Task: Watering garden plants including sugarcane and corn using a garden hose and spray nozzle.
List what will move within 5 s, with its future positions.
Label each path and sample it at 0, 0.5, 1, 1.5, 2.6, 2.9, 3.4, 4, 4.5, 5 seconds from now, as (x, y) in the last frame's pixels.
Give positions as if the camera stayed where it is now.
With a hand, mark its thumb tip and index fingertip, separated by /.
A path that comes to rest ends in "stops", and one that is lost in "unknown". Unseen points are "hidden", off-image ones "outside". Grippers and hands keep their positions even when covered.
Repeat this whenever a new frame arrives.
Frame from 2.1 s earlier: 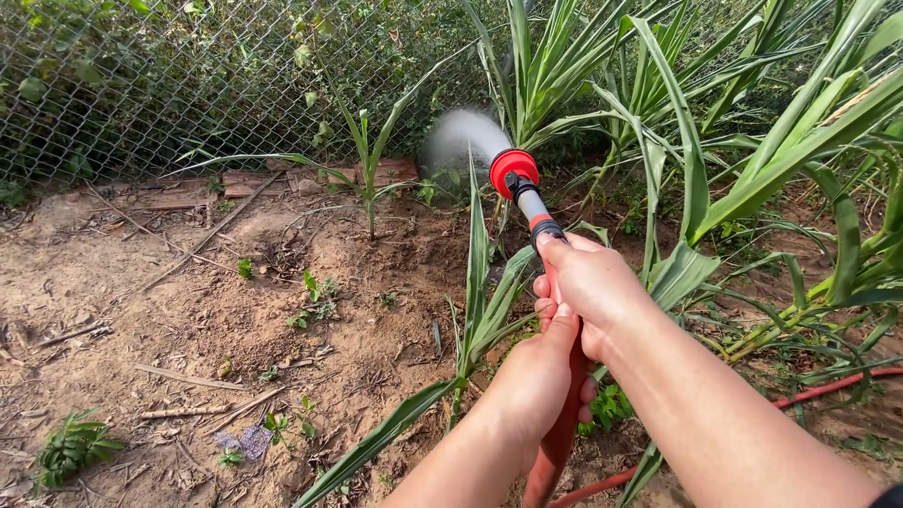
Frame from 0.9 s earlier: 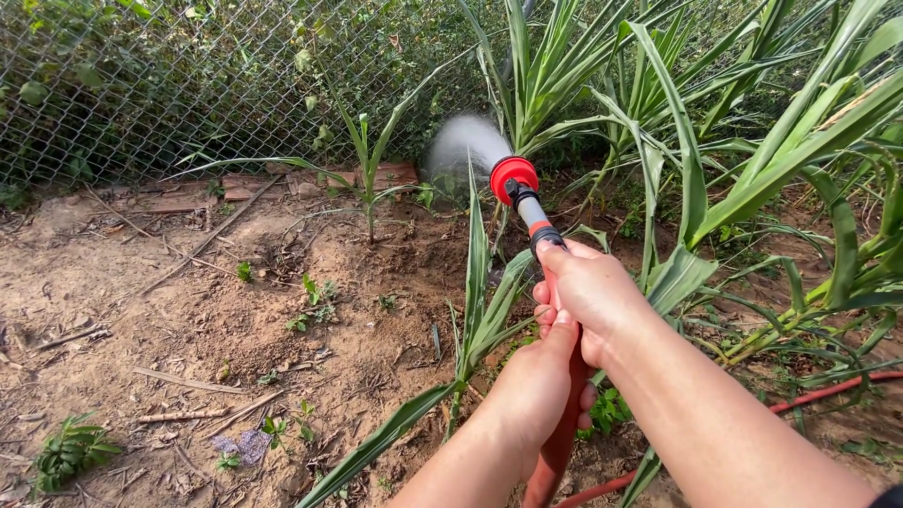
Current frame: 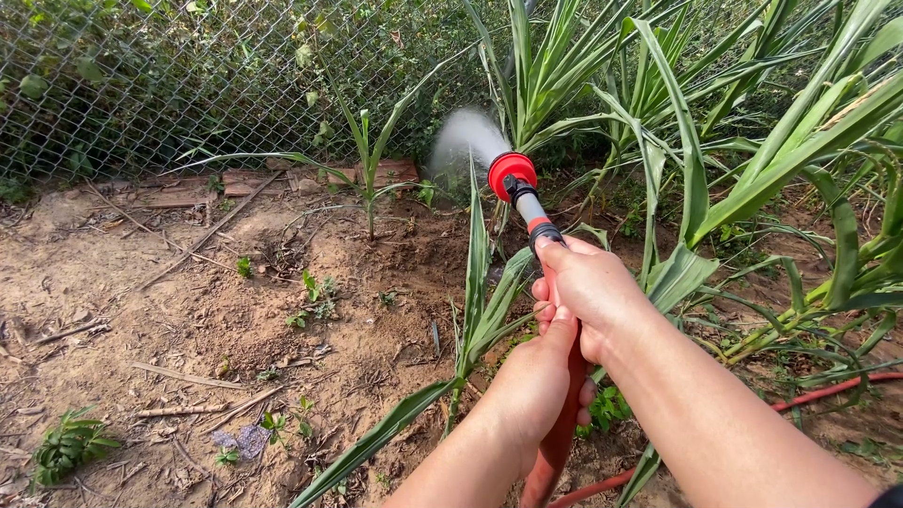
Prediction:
red garden hose with spray nozzle: (533, 213) (532, 213) (531, 215) (529, 217) (530, 215) (530, 215) (482, 248) (457, 294) (388, 326) (337, 342)
left hand: (568, 304)/(584, 364) (566, 307)/(585, 363) (567, 308)/(585, 363) (567, 310)/(584, 362) (567, 308)/(586, 363) (566, 307)/(586, 365) (540, 358)/(574, 414) (517, 392)/(551, 463) (463, 433)/(506, 488) (413, 437)/(438, 466)
right hand: (540, 241)/(536, 246) (539, 242)/(535, 249) (539, 244)/(533, 250) (538, 245)/(531, 248) (538, 244)/(532, 246) (537, 242)/(532, 243) (500, 285)/(487, 274) (477, 323)/(462, 324) (401, 363)/(389, 357) (346, 377)/(341, 369)

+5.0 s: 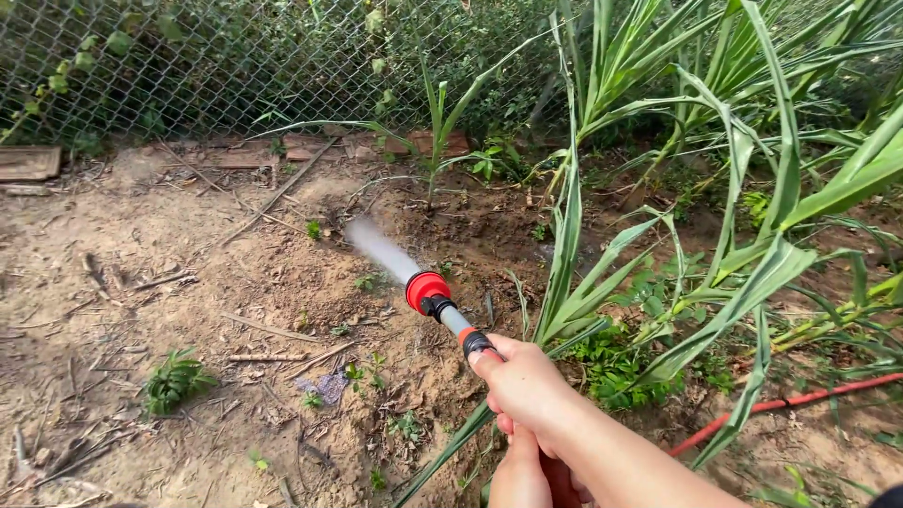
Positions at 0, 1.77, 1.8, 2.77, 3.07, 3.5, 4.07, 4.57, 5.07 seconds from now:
red garden hose with spray nozzle: (457, 323) (434, 356) (434, 358) (453, 347) (444, 315) (461, 326) (480, 328) (491, 322) (486, 338)
right hand: (478, 356)/(464, 348) (437, 406)/(455, 369) (438, 408)/(455, 371) (459, 395)/(481, 366) (453, 358)/(469, 335) (474, 364)/(467, 345) (496, 363)/(488, 344) (509, 357)/(498, 342) (506, 371)/(495, 355)

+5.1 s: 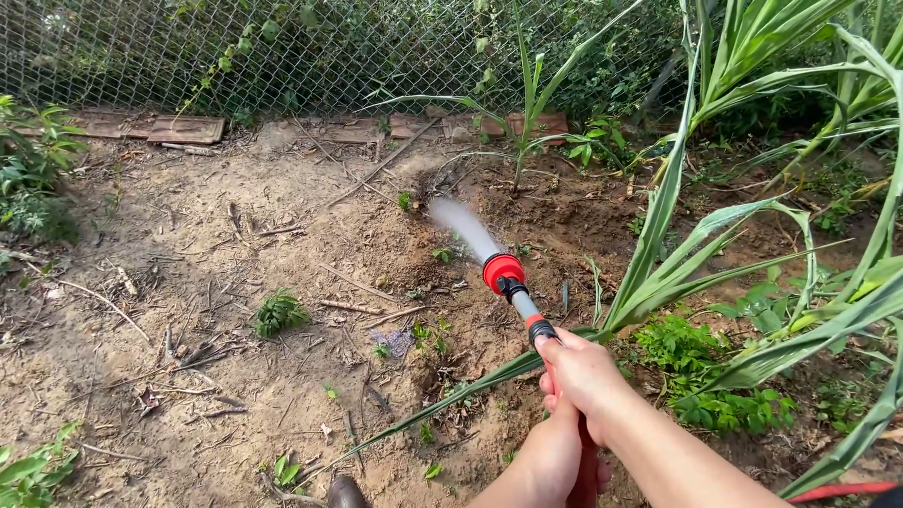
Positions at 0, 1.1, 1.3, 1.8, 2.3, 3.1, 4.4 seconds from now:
red garden hose with spray nozzle: (526, 308) (525, 306) (524, 305) (524, 305) (524, 306) (523, 306) (586, 279)
left hand: (560, 374)/(605, 421) (556, 370)/(610, 421) (557, 371)/(608, 420) (554, 370)/(605, 422) (556, 369)/(602, 420) (554, 370)/(602, 420) (591, 371)/(629, 448)
right hand: (541, 344)/(536, 329) (539, 341)/(537, 325) (537, 339)/(531, 325) (537, 340)/(531, 324) (536, 339)/(527, 326) (535, 341)/(531, 325) (588, 328)/(595, 304)

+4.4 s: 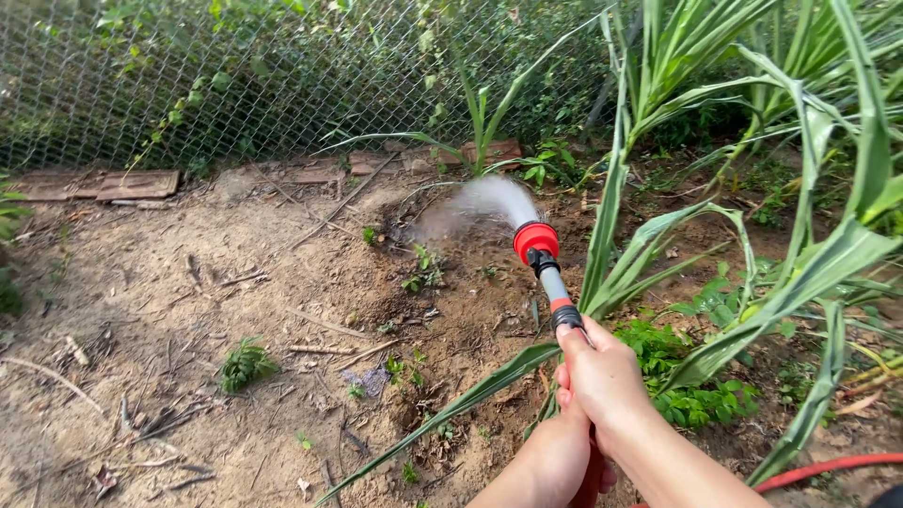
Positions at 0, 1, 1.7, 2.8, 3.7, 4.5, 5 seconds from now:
red garden hose with spray nozzle: (555, 286) (535, 336) (536, 346) (568, 302) (540, 348) (539, 356) (532, 356)
left hand: (569, 375)/(612, 447) (570, 465)/outside (565, 468)/outside (577, 459)/(607, 490) (573, 478)/outside unknown
right hand: (560, 333)/(566, 309) (536, 388)/(549, 360) (538, 401)/(551, 370) (560, 381)/(591, 338) (541, 406)/(556, 374) (541, 414)/(555, 382) (536, 412)/(550, 381)

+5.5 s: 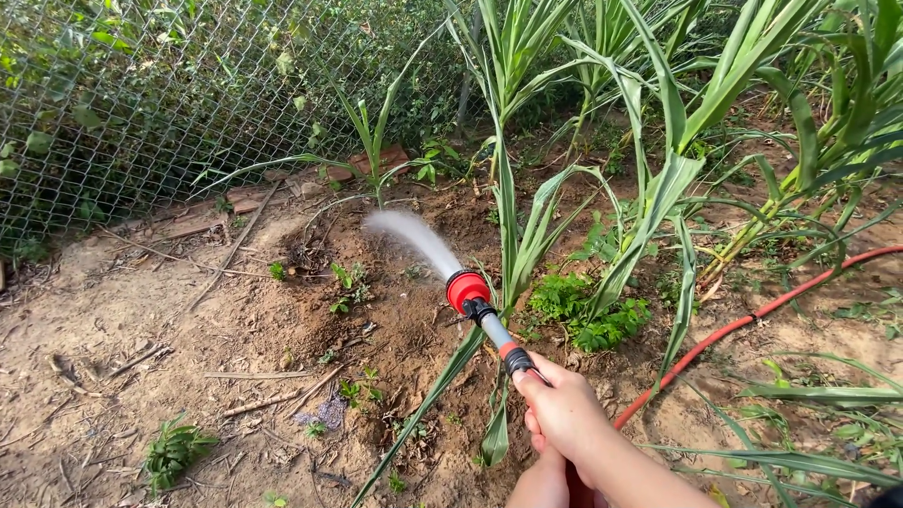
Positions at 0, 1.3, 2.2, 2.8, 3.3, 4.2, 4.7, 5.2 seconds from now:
red garden hose with spray nozzle: (498, 333) (500, 347) (505, 323) (648, 276) (653, 277) (643, 296) stops
left hand: (559, 427)/(594, 471) (557, 446)/(599, 493) (567, 434)/(588, 480) (658, 429)/(653, 437) (669, 440)/(662, 447) (666, 466)/(647, 482) (667, 471)/(654, 507) (664, 469)/(647, 491)
right hand: (520, 376)/(519, 347) (518, 392)/(516, 364) (528, 379)/(529, 339) (649, 351)/(665, 309) (656, 358)/(672, 310) (646, 382)/(668, 337) (642, 389)/(666, 342) (643, 389)/(663, 341)

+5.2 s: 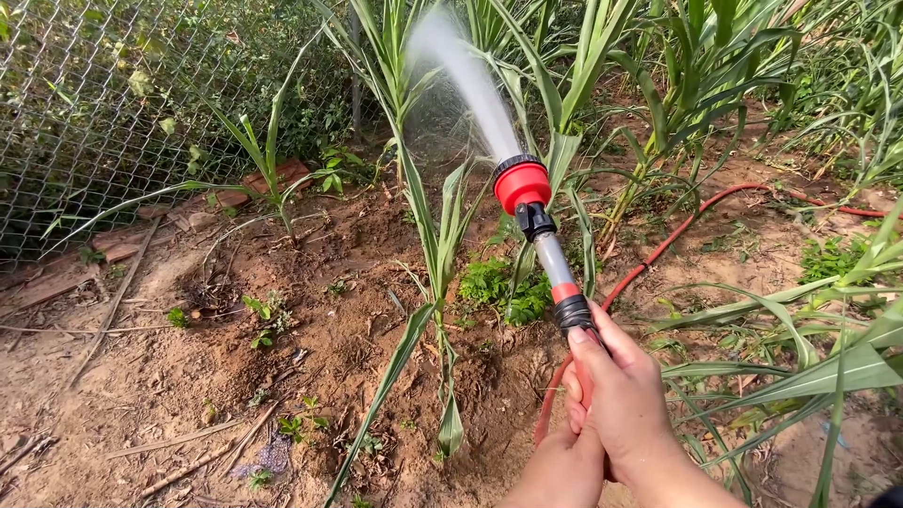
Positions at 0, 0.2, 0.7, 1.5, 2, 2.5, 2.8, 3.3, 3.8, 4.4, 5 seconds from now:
red garden hose with spray nozzle: (555, 264) (554, 263) (554, 262) (554, 261) (566, 252) (688, 86) (717, 72) (703, 193) outside outside outside
left hand: (602, 402)/(591, 427) (604, 401)/(597, 423) (603, 400)/(598, 428) (601, 397)/(599, 431) (613, 386)/(618, 424) (688, 236)/(684, 282) (719, 225)/(702, 290) (732, 336)/(720, 394) (901, 417)/(821, 439) outside outside/(884, 292)
right hand: (574, 338)/(582, 294) (574, 337)/(582, 292) (572, 336)/(585, 292) (571, 336)/(580, 290) (583, 320)/(588, 276) (685, 157)/(702, 124) (717, 141)/(728, 113) (718, 260)/(704, 239) outside outside outside

